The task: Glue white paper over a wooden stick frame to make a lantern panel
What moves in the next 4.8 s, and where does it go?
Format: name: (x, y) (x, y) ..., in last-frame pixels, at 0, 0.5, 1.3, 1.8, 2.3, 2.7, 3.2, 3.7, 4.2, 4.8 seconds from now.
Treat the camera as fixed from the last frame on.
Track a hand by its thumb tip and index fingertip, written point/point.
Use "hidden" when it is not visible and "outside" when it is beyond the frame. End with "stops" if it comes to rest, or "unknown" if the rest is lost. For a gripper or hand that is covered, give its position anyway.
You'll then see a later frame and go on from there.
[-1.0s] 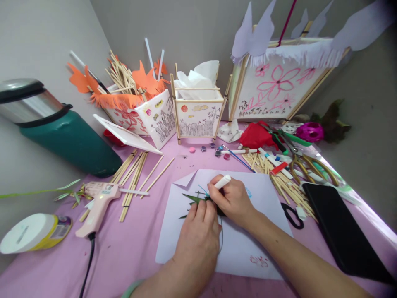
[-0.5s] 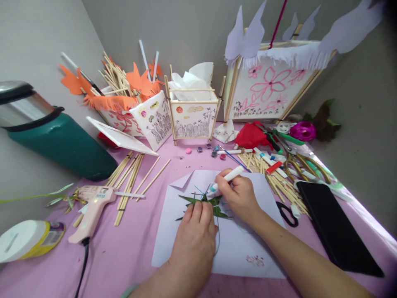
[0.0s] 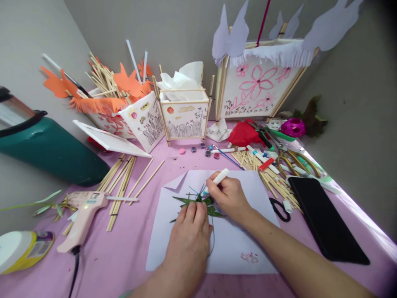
white marker with blue tip: (215, 182) (215, 182) (216, 178) (216, 177) (223, 176) (221, 177) (221, 176) (224, 176) (228, 174) (232, 178)
right hand: (208, 180)/(210, 190) (208, 181)/(210, 189) (211, 179)/(212, 187) (211, 178)/(213, 186) (216, 174)/(220, 183) (215, 176)/(218, 185) (215, 177)/(218, 185) (218, 176)/(221, 185) (222, 174)/(224, 182) (225, 178)/(227, 187)

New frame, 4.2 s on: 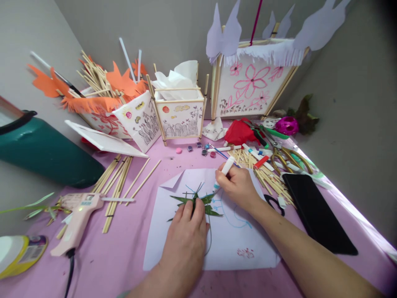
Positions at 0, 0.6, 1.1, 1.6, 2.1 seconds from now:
white marker with blue tip: (224, 172) (227, 176) (229, 178) (227, 182) (225, 185)
right hand: (218, 172)/(220, 180) (221, 176)/(222, 185) (221, 178)/(223, 187) (220, 181)/(221, 189) (219, 184)/(220, 192)

